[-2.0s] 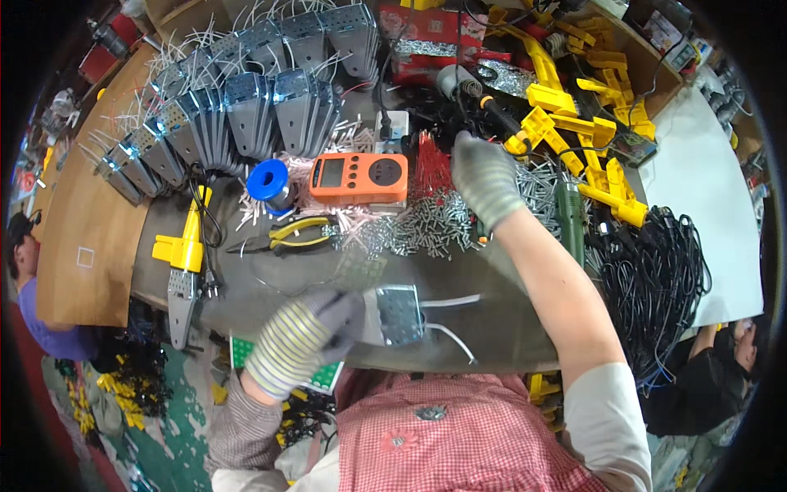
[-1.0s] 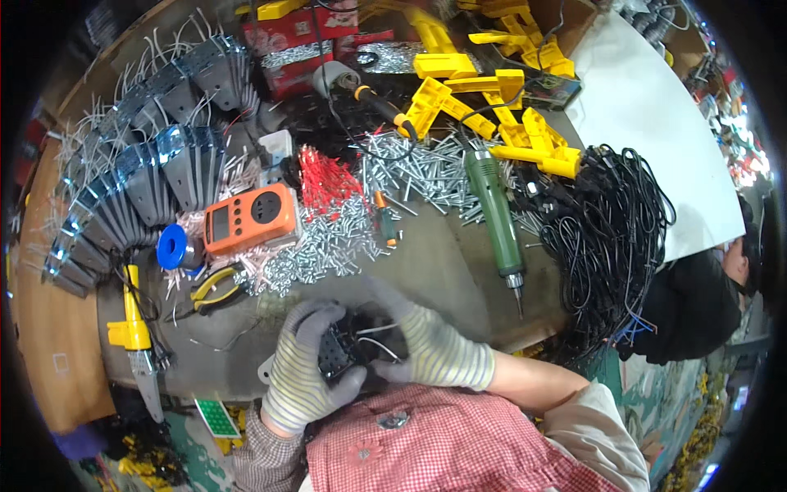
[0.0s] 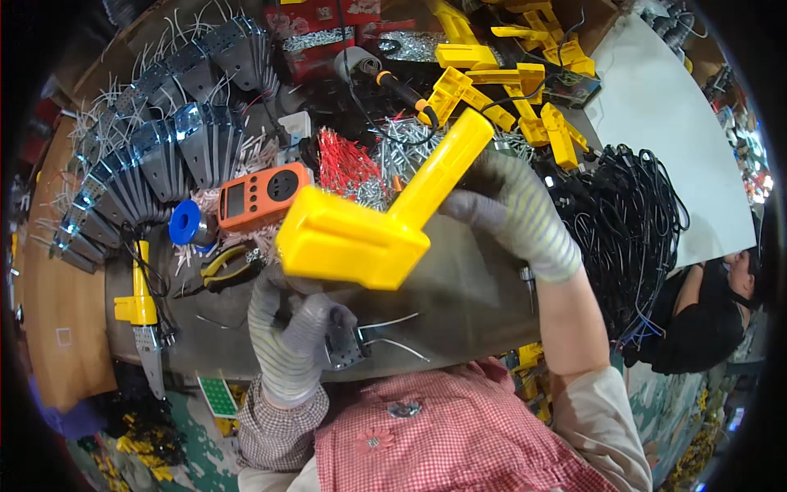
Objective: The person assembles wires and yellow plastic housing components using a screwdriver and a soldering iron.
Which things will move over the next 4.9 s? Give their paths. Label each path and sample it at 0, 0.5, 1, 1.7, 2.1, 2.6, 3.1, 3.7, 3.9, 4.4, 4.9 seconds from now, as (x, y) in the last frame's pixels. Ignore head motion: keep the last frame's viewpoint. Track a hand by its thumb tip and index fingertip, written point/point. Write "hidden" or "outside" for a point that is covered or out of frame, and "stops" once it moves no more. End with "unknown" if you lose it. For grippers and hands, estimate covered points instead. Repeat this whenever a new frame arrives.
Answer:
yellow plastic housing half: (391, 221) (348, 242) (312, 270) (341, 260) (350, 258) (346, 259) (342, 256) (377, 346) (412, 306) (388, 308) (380, 304)
long silver screws: hidden hidden hidden (387, 237) (386, 246) (376, 246) (352, 262) hidden hidden hidden hidden
left hand: (333, 300)/(313, 258) (330, 288)/(295, 239) (291, 312)/(239, 257) (284, 294)/(295, 291) (298, 295)/(307, 291) (300, 295)/(310, 288) (314, 293)/(313, 281) (346, 309)/(347, 280) (364, 349)/(342, 272) (375, 361)/(356, 279) (372, 362)/(353, 279)
right hand: (440, 212)/(433, 175) (346, 287)/(335, 240) (426, 175)/(423, 173) (382, 244)/(382, 227) (382, 267)/(382, 242) (381, 261)/(374, 233) (343, 276)/(352, 259) (439, 342)/(408, 333) (453, 333)/(432, 309) (428, 332)/(411, 308) (418, 325)/(405, 296)

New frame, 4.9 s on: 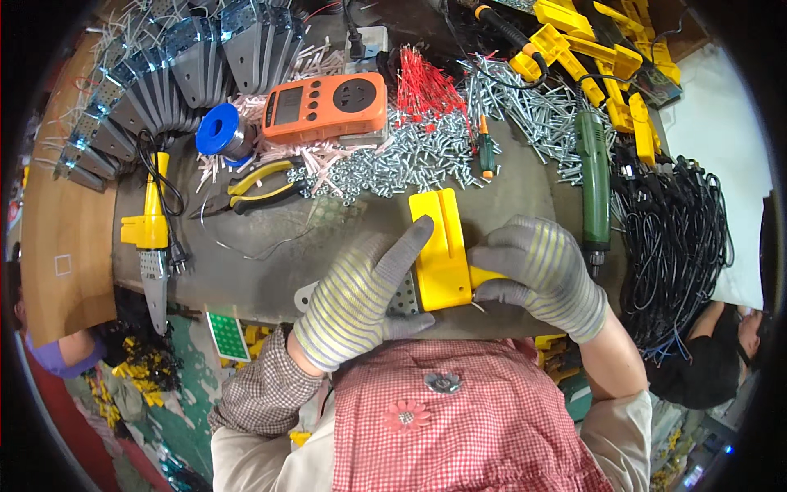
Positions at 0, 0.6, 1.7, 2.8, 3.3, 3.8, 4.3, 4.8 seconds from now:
grey metal heating plate with white wires: (398, 296) (406, 287) (405, 291) (375, 293) (367, 293) stops
green electric screwdriver: (594, 184) (594, 184) (593, 236) (585, 247) (579, 244) stops
left hand: (423, 323)/(429, 222) (428, 316)/(440, 198) (432, 313)/(458, 205) (363, 243)/(358, 234) (401, 292)/(397, 276) (401, 296)/(407, 263) stops
right hand: (486, 289)/(480, 253) (475, 303)/(464, 254) (658, 223)/(627, 195) (659, 238)/(630, 207) (657, 231)/(628, 210) (659, 238)/(630, 211) (658, 243)/(630, 218) (652, 242)/(627, 213)

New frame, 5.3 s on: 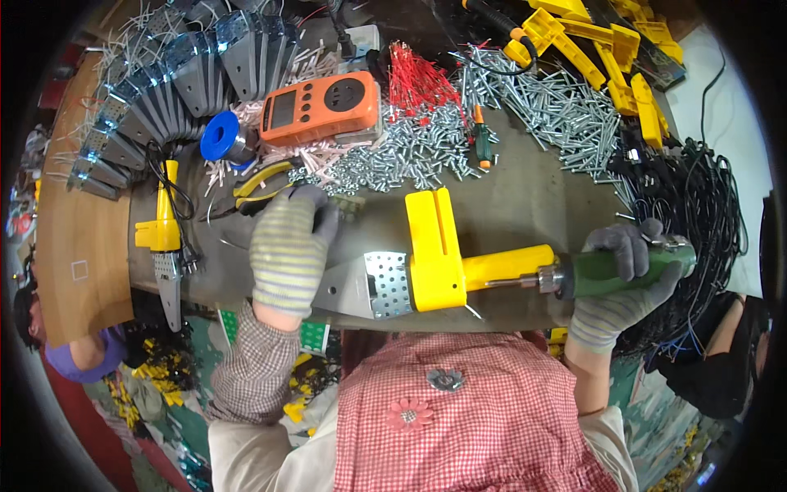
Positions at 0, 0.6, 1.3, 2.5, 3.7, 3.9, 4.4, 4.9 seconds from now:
grey metal heating plate with white wires: (360, 287) (360, 287) (367, 269) (391, 273) (370, 281) (358, 267) (349, 281) (349, 281)
yellow plastic housing half: (450, 261) (450, 261) (450, 261) (454, 270) (452, 304) (432, 285) (426, 292) (426, 292)
green electric screwdriver: (605, 271) (586, 279) (586, 275) (588, 94) (597, 148) stops
black power cord: hidden hidden hidden hidden (758, 162) (634, 115) (566, 171) (570, 174)
left hand: (330, 212)/(323, 200) (384, 302)/(381, 299) (401, 314)/(399, 297) (387, 317)/(391, 301) (360, 319)/(366, 296) (356, 304)/(363, 288) (305, 188)/(301, 162) (305, 208)/(309, 193)
right hand: (683, 266)/(661, 230) (668, 270)/(641, 240) (663, 267)/(637, 238) (581, 128)/(610, 93) unknown

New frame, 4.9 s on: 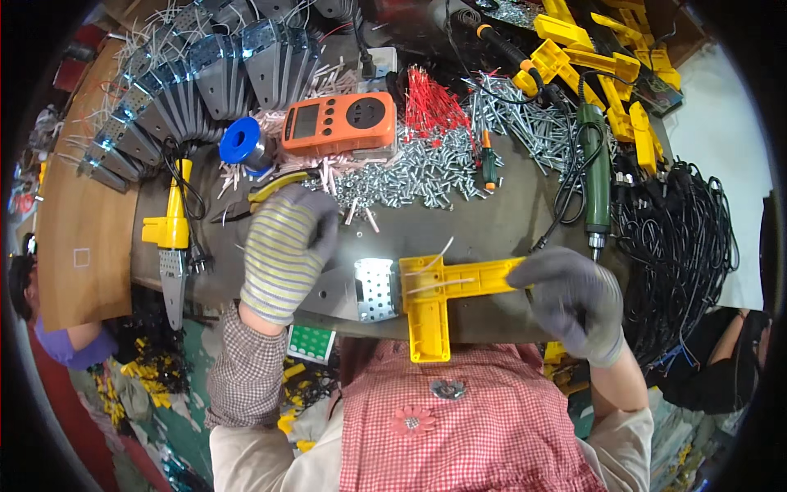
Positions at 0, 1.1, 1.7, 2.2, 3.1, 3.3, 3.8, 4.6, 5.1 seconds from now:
white insulating sleeve: hidden hidden (432, 264) hidden hidden hidden (469, 285) (466, 333) (466, 333)
white insulating sleeve: hidden hidden hidden hidden hidden hidden hidden (435, 284) (421, 290)
left hand: (321, 217)/(326, 203) (370, 237)/(372, 224) (428, 274)/(423, 260) (436, 280)/(442, 267) (436, 292)/(434, 281) (442, 300)/(437, 286) (358, 257)/(355, 241) (414, 290)/(413, 272) (436, 299)/(433, 285)
right hand: (523, 326)/(523, 310) (464, 274)/(472, 257) (469, 283)/(472, 273) (479, 277)/(479, 267) (492, 263)/(496, 251) (481, 288)/(489, 263) (497, 281)/(490, 272) (461, 296)/(462, 285) (459, 301)/(462, 285)

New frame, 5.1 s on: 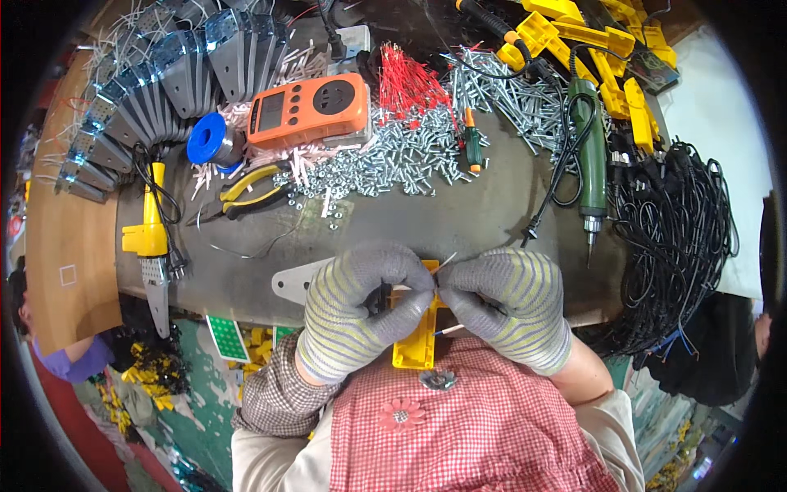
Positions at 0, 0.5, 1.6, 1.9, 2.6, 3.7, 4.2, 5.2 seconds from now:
red indicator light wire: hidden hidden hidden hidden (449, 173) (436, 296) (442, 288) (413, 303)
left hand: (421, 297)/(417, 281) (449, 316)/(444, 282) (345, 323)/(345, 311) (398, 126)/(406, 121) (430, 164)/(433, 144) (414, 303)/(408, 294) (422, 300)/(416, 287) (432, 288)/(426, 277)
right hand: (446, 297)/(449, 280) (467, 298)/(461, 254) (482, 250)/(472, 253) (503, 232)/(486, 232) (458, 213)/(462, 193) (468, 296)/(469, 274) (464, 278)/(465, 264) (465, 291)/(462, 277)

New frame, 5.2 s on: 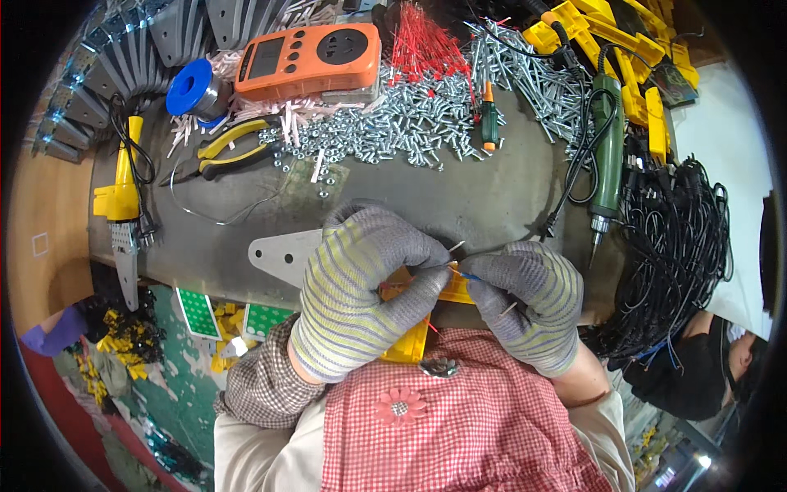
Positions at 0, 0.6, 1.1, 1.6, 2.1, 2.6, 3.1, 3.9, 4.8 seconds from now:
red indicator light wire: (412, 293) hidden hidden (401, 296) (425, 295) (425, 295) (414, 274) (470, 263) (441, 323)
left hand: (433, 277)/(430, 263) (445, 289)/(442, 282) (432, 296)/(425, 283) (434, 305)/(430, 290) (399, 313)/(398, 267) (398, 323)/(409, 306) (415, 286)/(413, 270) (450, 274)/(448, 263) (444, 275)/(451, 262)
right hand: (469, 283)/(469, 267) (473, 296)/(485, 288) (470, 298)/(471, 285) (460, 310)/(469, 291) (516, 305)/(522, 284) (471, 263)/(469, 235) (470, 263)/(462, 243) (487, 268)/(488, 255) (507, 348)/(517, 336)

